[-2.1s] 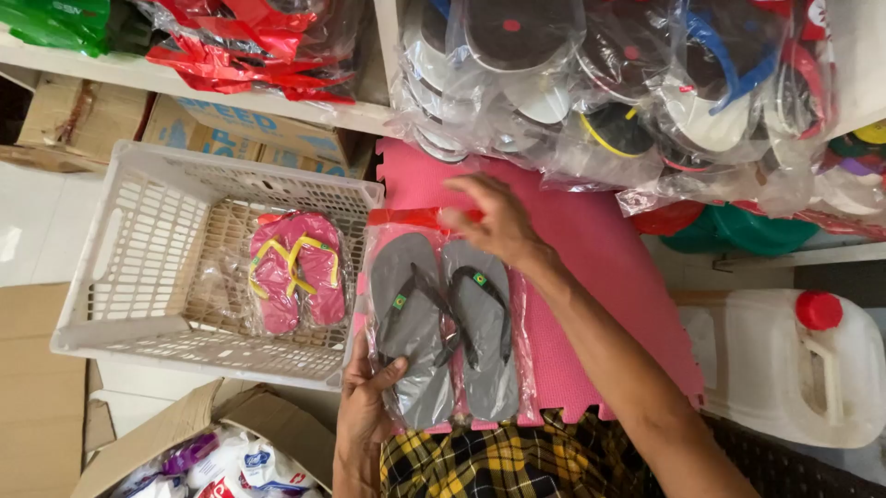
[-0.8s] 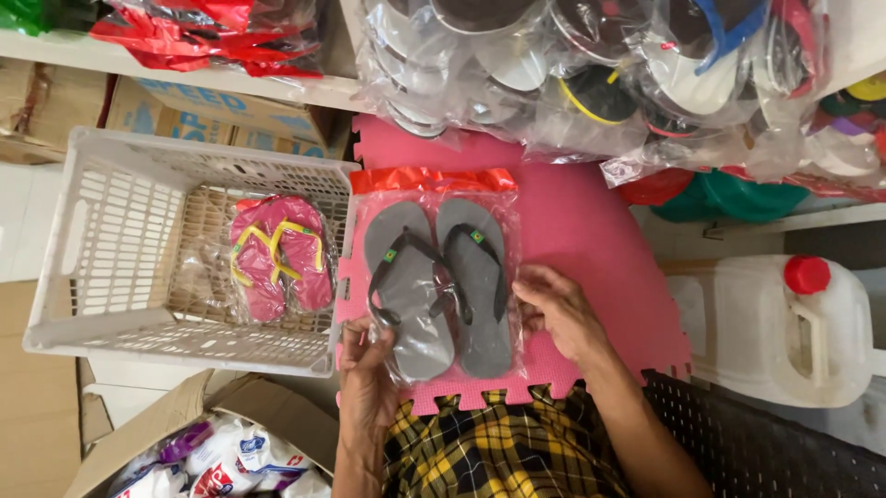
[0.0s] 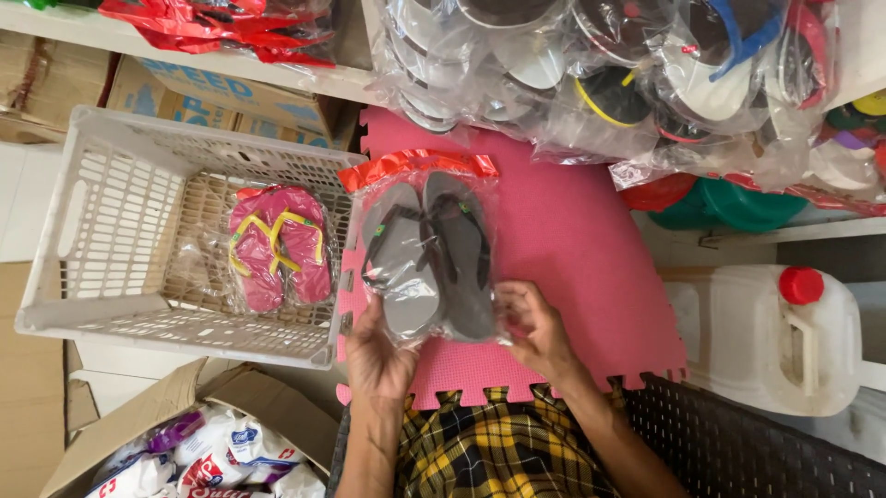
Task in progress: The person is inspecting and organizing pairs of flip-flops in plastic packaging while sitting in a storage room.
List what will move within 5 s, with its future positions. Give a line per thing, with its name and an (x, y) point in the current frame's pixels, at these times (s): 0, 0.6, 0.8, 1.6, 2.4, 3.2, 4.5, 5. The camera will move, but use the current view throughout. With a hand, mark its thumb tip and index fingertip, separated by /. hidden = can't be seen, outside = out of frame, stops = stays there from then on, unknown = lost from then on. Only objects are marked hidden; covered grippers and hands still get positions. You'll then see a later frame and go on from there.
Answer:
gray flip-flops in clear plastic bag with red top: (426, 252) (443, 259) (454, 263) (458, 265) (453, 248) (447, 251) (444, 238) (440, 240)
left hand: (374, 299)/(392, 279) (403, 345)/(376, 278) (423, 373)/(381, 276) (400, 311)/(386, 297) (430, 272)/(434, 248) (490, 219)/(500, 210) (459, 176)/(461, 168) (454, 174)/(455, 167)
right hand: (494, 325)/(497, 292) (538, 308)/(537, 309) (552, 315)/(549, 303) (558, 310)/(547, 301) (546, 268)/(533, 239) (539, 288)/(534, 299) (532, 289)/(526, 279) (529, 284)/(526, 287)

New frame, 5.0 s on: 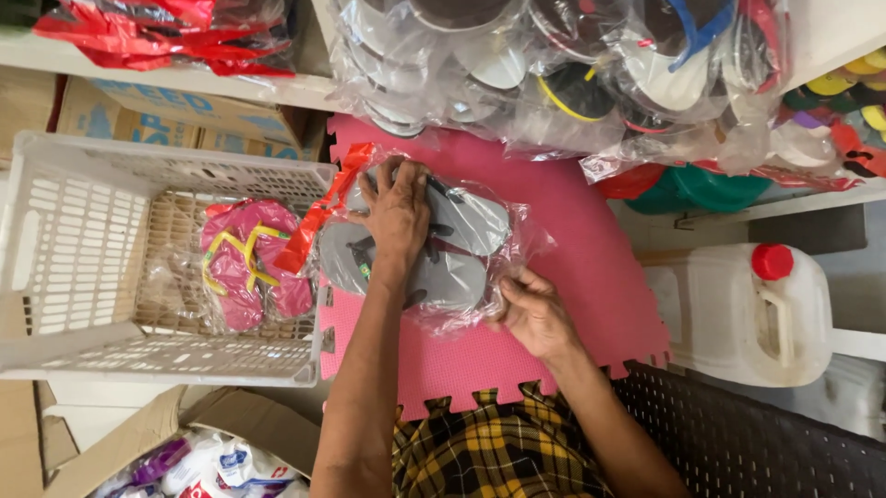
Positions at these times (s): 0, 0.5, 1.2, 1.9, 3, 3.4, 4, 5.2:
gray flip-flops in clear plastic bag with red top: (413, 246) (409, 248) (413, 251) (420, 274) (421, 280) (422, 279) (424, 280) (443, 282)
left hand: (422, 178)/(422, 171) (424, 187)/(425, 179) (347, 181)/(331, 156) (352, 222)/(358, 221) (364, 221)/(359, 217) (369, 219)/(371, 220) (375, 232)/(372, 223) (399, 227)/(393, 220)
right hand: (505, 284)/(502, 287) (545, 287)/(536, 287) (473, 262)/(471, 242) (446, 275)/(463, 211) (478, 287)/(448, 255) (446, 287)/(441, 269) (463, 269)/(459, 234) (449, 265)/(448, 236)

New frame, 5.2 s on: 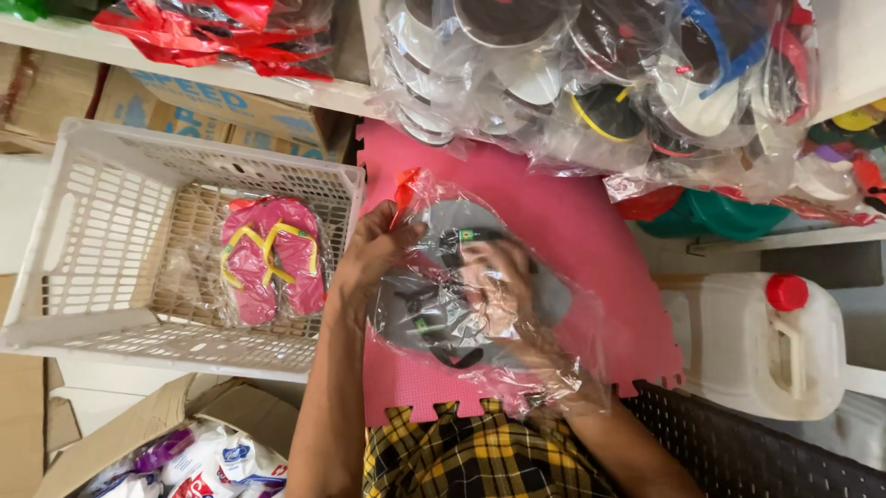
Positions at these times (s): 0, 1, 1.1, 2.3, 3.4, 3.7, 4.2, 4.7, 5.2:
gray flip-flops in clear plastic bag with red top: (461, 284) (470, 293) (471, 292) (473, 297) (468, 295) (468, 293) (470, 294) (471, 295) (466, 288)
left hand: (422, 227)/(415, 220) (440, 246)/(429, 238) (439, 245)/(430, 237) (433, 254)/(418, 246) (418, 242)/(415, 220) (419, 242)/(417, 222) (422, 241)/(420, 222) (423, 241)/(420, 224) (535, 306)/(515, 261)
right hand: (467, 267)/(469, 238) (446, 265)/(458, 257) (440, 260)/(452, 259) (463, 291)/(458, 264) (495, 286)/(501, 261) (518, 283)/(516, 268) (492, 310)/(501, 292) (505, 299)/(507, 291) (543, 293)/(558, 265)

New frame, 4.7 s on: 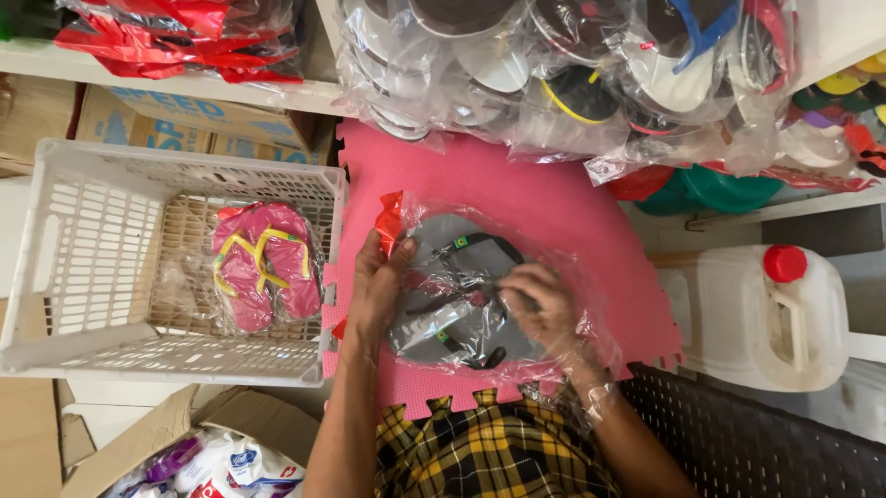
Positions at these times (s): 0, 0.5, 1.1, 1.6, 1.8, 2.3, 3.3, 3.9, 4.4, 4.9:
gray flip-flops in clear plastic bag with red top: (464, 292) (460, 284) (461, 291) (455, 279) (455, 275) (449, 274) (433, 255) stops
left hand: (411, 241)/(408, 223) (523, 300)/(500, 256) (626, 387)/(629, 319) (612, 381)/(623, 342) (597, 372)/(611, 330) (590, 373)/(599, 341) (551, 429)/(582, 396) (505, 424)/(532, 401) (482, 425)/(509, 402) (391, 364)/(376, 348)
right hand: (500, 293)/(501, 285) (537, 285)/(551, 255) (545, 309)/(533, 277) (577, 289)/(552, 265) (581, 284)/(559, 267) (553, 321)/(529, 313) (492, 320)/(488, 292) (482, 335)/(474, 297) (566, 364)/(553, 361) (547, 264)/(556, 242)

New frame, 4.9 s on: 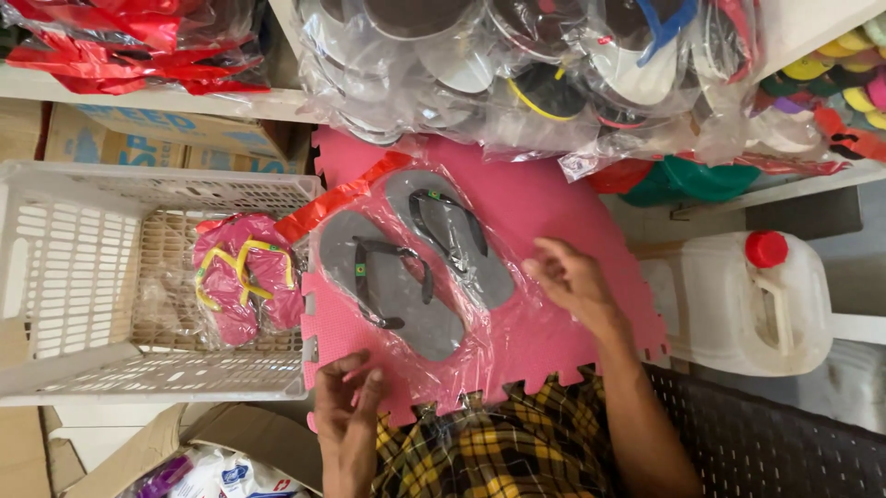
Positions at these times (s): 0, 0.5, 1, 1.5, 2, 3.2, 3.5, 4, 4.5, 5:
left hand: (375, 375)/(360, 359) (408, 374)/(378, 349) (403, 384)/(343, 352) (472, 382)/(485, 356) (489, 378)/(504, 362) (498, 380)/(512, 356) (499, 381)/(513, 361) (401, 358)/(367, 341) (442, 341)/(375, 297) (436, 350)/(363, 319)
right hand: (527, 263)/(536, 240) (509, 274)/(509, 278) (512, 292)/(507, 288) (574, 399)/(564, 393) (461, 304)/(454, 267) (437, 303)/(435, 278) (443, 292)/(447, 258) (433, 318)/(434, 277) (435, 314)/(410, 288) (431, 322)/(434, 282)

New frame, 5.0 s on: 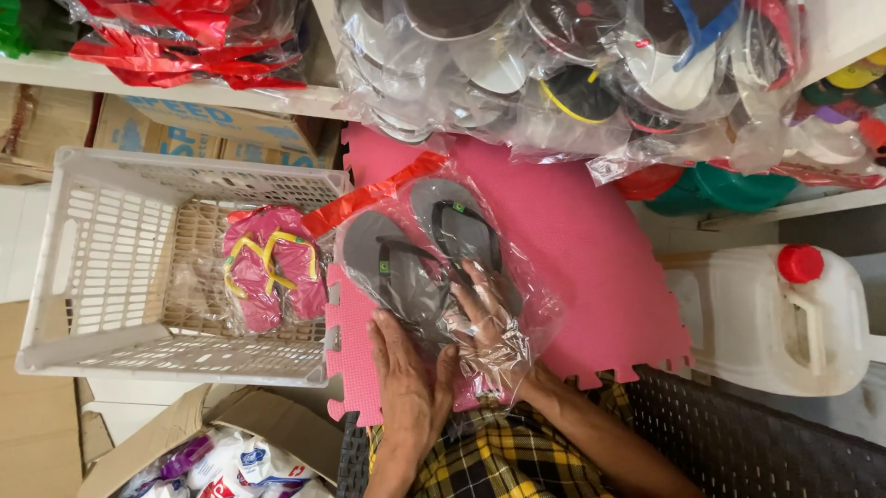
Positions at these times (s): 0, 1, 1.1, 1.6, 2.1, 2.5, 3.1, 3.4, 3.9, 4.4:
left hand: (451, 350)/(381, 316) (395, 323)/(387, 323) (395, 322)/(389, 323) (393, 321)/(364, 315) (394, 312)/(385, 313) (393, 313)/(387, 313) (391, 313)/(371, 308) (409, 335)/(370, 318) (444, 385)/(392, 344) (413, 394)/(417, 377)
right hand: (447, 322)/(453, 283) (444, 300)/(444, 286) (444, 299)/(445, 291) (436, 298)/(440, 290) (440, 293)/(440, 275) (436, 296)/(438, 276) (437, 294)/(433, 276) (465, 337)/(451, 299) (615, 283)/(602, 270) (527, 302)/(523, 297)

